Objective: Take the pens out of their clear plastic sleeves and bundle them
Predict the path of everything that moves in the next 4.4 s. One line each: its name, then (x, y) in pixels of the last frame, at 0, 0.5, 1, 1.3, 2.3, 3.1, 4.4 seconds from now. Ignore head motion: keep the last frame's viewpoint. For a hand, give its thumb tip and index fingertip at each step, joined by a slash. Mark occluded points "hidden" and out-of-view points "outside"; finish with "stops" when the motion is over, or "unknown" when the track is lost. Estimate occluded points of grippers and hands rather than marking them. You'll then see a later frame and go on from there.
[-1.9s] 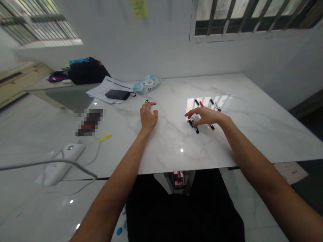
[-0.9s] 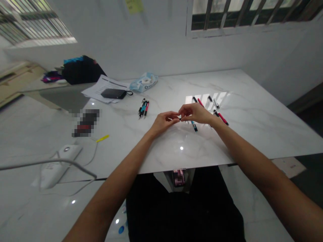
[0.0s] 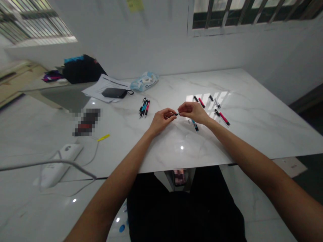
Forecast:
blue and black pen: (195, 126) (195, 126) (195, 126) (195, 126) (195, 126) (195, 126) (176, 121)
left hand: (178, 117)/(176, 115) (178, 117)/(177, 115) (178, 117)/(176, 114) (179, 117)/(176, 115) (178, 112)/(176, 114) (177, 109)/(174, 112) (179, 117)/(178, 119)
right hand: (177, 116)/(178, 111) (177, 113)/(178, 113) (178, 115)/(180, 114) (177, 114)/(180, 116) (175, 113)/(179, 116) (177, 110)/(181, 116) (180, 128)/(169, 110)

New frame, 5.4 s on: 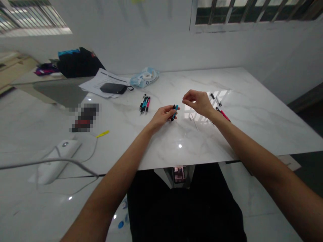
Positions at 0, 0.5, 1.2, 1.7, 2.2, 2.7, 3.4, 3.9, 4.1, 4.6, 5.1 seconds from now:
thin pen ink refill: (194, 122) (194, 122) (194, 122) (194, 122) (194, 122) (195, 119) (185, 96) (188, 97) (184, 100) (179, 99) (177, 99)
left hand: (178, 110)/(180, 110) (181, 116)/(181, 114) (181, 113)/(182, 112) (181, 113)/(181, 112) (179, 110)/(180, 108) (179, 110)/(179, 108) (180, 113)/(180, 110) (181, 114)/(181, 111) (182, 114)/(182, 112) (180, 110)/(180, 107) (177, 109)/(178, 107)
right hand: (181, 101)/(184, 101) (180, 104)/(180, 104) (179, 105)/(182, 105) (177, 110)/(177, 108) (202, 124)/(204, 119) (201, 120)/(201, 121) (179, 102)/(180, 101) (180, 100)/(182, 100) (179, 104)/(180, 103) (188, 120)/(189, 115) (194, 119)/(192, 120)

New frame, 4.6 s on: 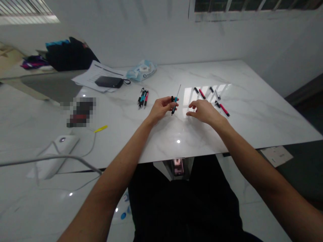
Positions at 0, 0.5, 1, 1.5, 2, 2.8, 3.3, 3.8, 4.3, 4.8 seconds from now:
blue and black pen: (175, 106) (173, 105) (168, 103) (161, 100) (162, 103) (162, 103) (162, 103) (161, 104) (162, 105) (168, 109)
thin pen ink refill: (179, 91) (176, 91) (173, 91) (169, 94) (171, 98) (172, 100) (172, 101) (172, 101) (173, 102) (176, 99)
left hand: (179, 103)/(178, 100) (176, 102)/(176, 100) (169, 101)/(172, 100) (165, 95)/(164, 104) (168, 99)/(163, 107) (168, 100)/(164, 108) (168, 101)/(164, 109) (167, 102)/(163, 109) (169, 103)/(164, 110) (175, 99)/(171, 109)
right hand: (187, 114)/(188, 109) (193, 112)/(190, 114) (188, 109)/(186, 110) (183, 109)/(182, 109) (182, 102)/(180, 101) (181, 103)/(181, 99) (180, 102)/(181, 99) (177, 99)/(181, 95) (176, 101)/(179, 97) (174, 104)/(173, 98)

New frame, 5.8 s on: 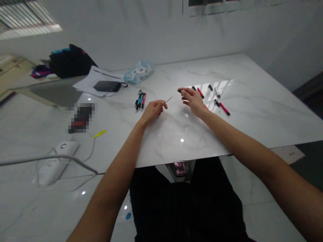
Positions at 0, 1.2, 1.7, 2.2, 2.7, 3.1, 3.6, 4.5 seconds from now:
black pen grip section: (180, 90) (171, 105) stops
left hand: (166, 101)/(166, 109) (168, 106)/(168, 109) (170, 108)/(171, 108) stops
right hand: (180, 90)/(179, 90) (173, 105)/(172, 103) (171, 105)/(172, 105) (173, 105)/(175, 109) (173, 104)/(174, 108) (173, 106)/(173, 105) (174, 104)/(176, 109) (173, 105)/(176, 107)

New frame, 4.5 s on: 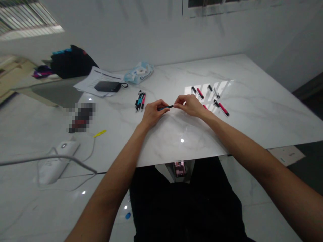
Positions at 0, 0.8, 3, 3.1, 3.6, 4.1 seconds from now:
blue and black pen: (166, 108) (166, 107) (143, 104) (143, 103) (143, 101) (143, 101)
left hand: (171, 109)/(168, 109) (166, 100)/(162, 97) (130, 93)/(131, 94) (131, 92)/(132, 94) (136, 92)/(136, 93) (137, 93)/(136, 94)
right hand: (173, 105)/(175, 107) (171, 106)/(173, 107) (141, 109)/(146, 106) (144, 108)/(147, 105) (195, 89)/(187, 78) (197, 93)/(189, 84)

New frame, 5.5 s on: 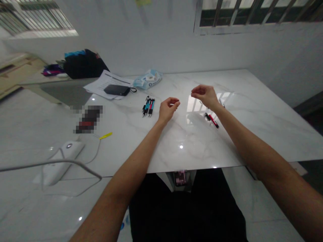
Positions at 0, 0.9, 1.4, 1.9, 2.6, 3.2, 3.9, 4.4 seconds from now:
small metal pen tip: (191, 93) (187, 105) stops
left hand: (181, 103)/(179, 102) (190, 107)/(185, 107) (189, 108)/(185, 107) (190, 108)/(186, 107) (189, 107)/(186, 106) (190, 108)/(186, 106) (191, 109)/(187, 107) (189, 106)/(185, 105)
right hand: (191, 96)/(191, 93) (186, 106)/(189, 103) (186, 106)/(189, 103) (186, 105)/(189, 104) (186, 103)/(188, 107) (186, 105)/(188, 109) (189, 107)/(190, 112) (186, 105)/(190, 111)

